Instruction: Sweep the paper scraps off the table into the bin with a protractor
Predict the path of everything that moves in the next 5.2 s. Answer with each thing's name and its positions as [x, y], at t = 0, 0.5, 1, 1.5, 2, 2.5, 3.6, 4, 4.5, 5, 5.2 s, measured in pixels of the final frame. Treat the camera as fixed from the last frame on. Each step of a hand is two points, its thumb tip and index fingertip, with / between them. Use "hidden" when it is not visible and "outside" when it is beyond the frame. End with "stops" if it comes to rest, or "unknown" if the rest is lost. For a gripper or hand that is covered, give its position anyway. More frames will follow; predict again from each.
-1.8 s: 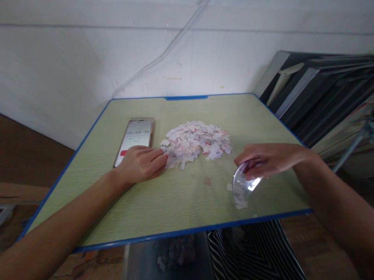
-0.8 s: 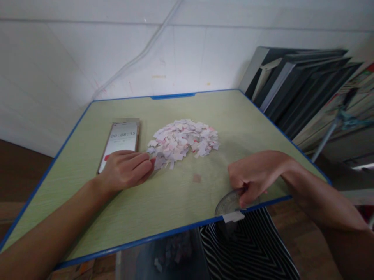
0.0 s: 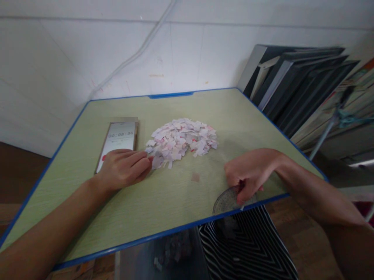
clear plastic protractor: [231, 202] [232, 203] [237, 215] [217, 161] [195, 171] [196, 163] [162, 203] [159, 223] [158, 233] [200, 148] [191, 152]
pink paper scrap: [196, 177] [196, 177] [196, 177] [196, 177] [196, 177] [196, 177] [167, 214] [166, 231] hidden hidden hidden
left hand: [153, 160]/[143, 171] [154, 160]/[144, 171] [153, 160]/[142, 170] [152, 160]/[144, 170] [153, 159]/[145, 169] [153, 159]/[145, 169] [153, 161]/[146, 169] [153, 161]/[147, 170] [152, 160]/[146, 169] [151, 159]/[145, 169] [159, 168]/[150, 178]
right hand: [240, 208]/[259, 194] [242, 205]/[261, 194] [245, 218]/[261, 200] [218, 166]/[238, 168] [193, 173]/[198, 174] [196, 164]/[197, 165] [165, 205]/[151, 191] [164, 224]/[146, 213] [167, 232]/[146, 222] [199, 149]/[191, 141] [193, 154]/[184, 142]

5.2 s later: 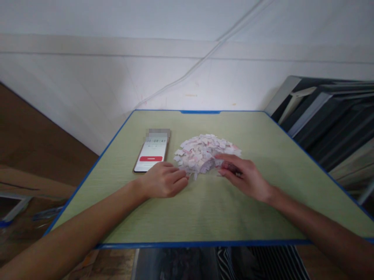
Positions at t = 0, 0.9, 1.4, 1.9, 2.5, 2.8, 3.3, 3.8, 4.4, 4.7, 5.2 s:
clear plastic protractor: [217, 167] [225, 188] [252, 215] [251, 210] [239, 160] [238, 160] [236, 167] [242, 165] [245, 165] [244, 168] [251, 175]
narrow white paper strip: [195, 176] [219, 207] [256, 244] hidden hidden hidden hidden hidden hidden hidden hidden
square white paper scrap: hidden hidden hidden hidden hidden hidden hidden hidden [234, 181] [234, 181] [246, 192]
right hand: [219, 169]/[211, 157] [228, 187]/[216, 182] [251, 213]/[235, 211] [251, 210]/[235, 206] [241, 159]/[232, 153] [240, 161]/[230, 154] [240, 166]/[228, 160] [244, 166]/[233, 160] [246, 165]/[235, 159] [245, 163]/[234, 157] [252, 175]/[238, 171]

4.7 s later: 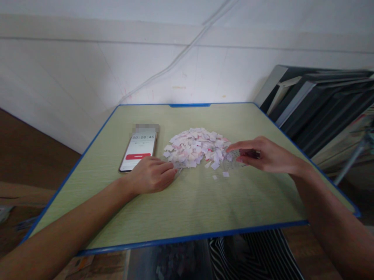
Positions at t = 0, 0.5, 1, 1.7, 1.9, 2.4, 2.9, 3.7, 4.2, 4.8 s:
clear plastic protractor: [234, 159] [241, 167] [225, 166] [219, 166] [225, 193] [241, 198] [234, 206] [229, 199] [238, 210] [226, 185]
square white paper scrap: [226, 174] [236, 184] [240, 215] [240, 215] [240, 215] [240, 215] [239, 232] hidden hidden hidden
right hand: [235, 155]/[224, 150] [241, 167]/[228, 163] [229, 164]/[218, 158] [223, 167]/[210, 160] [228, 192]/[215, 187] [242, 196]/[227, 194] [236, 203]/[221, 201] [232, 201]/[217, 196] [240, 211]/[223, 207] [229, 185]/[216, 178]

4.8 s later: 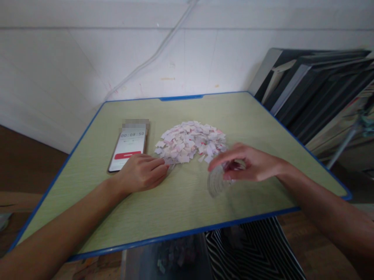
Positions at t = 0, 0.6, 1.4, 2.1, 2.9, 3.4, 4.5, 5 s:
clear plastic protractor: [219, 178] [231, 152] [225, 161] [187, 189] [181, 227] [195, 202] [216, 155] [225, 147]
right hand: [222, 178]/[209, 172] [232, 153]/[223, 148] [229, 164]/[234, 159] [195, 197]/[203, 195] [189, 228]/[169, 216] [206, 208]/[188, 198] [220, 159]/[209, 151] [228, 151]/[216, 144]

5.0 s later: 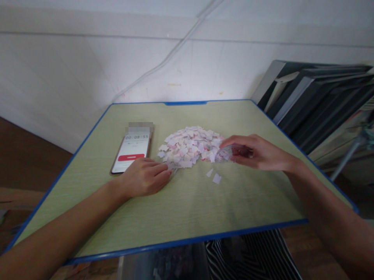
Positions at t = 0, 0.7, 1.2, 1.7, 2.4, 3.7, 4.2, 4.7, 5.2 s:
clear plastic protractor: [228, 154] [228, 157] [228, 157] [219, 160] [226, 161] [234, 185] [240, 222] [233, 152] [230, 154]
small cluster of pale paper scraps: [215, 177] [215, 177] [215, 177] [215, 177] [215, 177] [235, 207] hidden hidden hidden
right hand: [231, 158]/[219, 151] [231, 160]/[219, 154] [232, 159]/[220, 153] [222, 163]/[211, 155] [229, 163]/[217, 156] [237, 189]/[239, 189] [251, 228]/[251, 225] [231, 157]/[229, 150] [227, 157]/[221, 153]

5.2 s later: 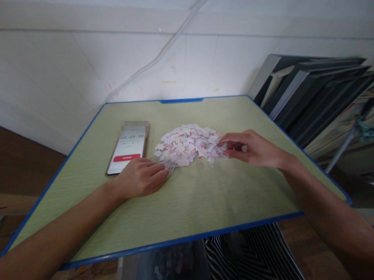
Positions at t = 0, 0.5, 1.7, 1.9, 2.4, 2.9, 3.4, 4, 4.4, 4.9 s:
clear plastic protractor: [227, 151] [227, 161] [240, 213] [245, 217] [205, 196] [229, 205] [248, 207] [223, 196] [214, 157] [202, 170]
rectangular white paper scrap: hidden [216, 173] [232, 228] [186, 209] [186, 209] [220, 223] [238, 231] hidden hidden hidden
right hand: [223, 154]/[218, 150] [228, 165]/[224, 164] [251, 219]/[264, 208] [257, 226]/[269, 210] [212, 202]/[219, 202] [232, 208]/[239, 207] [249, 214]/[256, 209] [229, 198]/[241, 197] [214, 163]/[225, 167] [209, 175]/[212, 178]

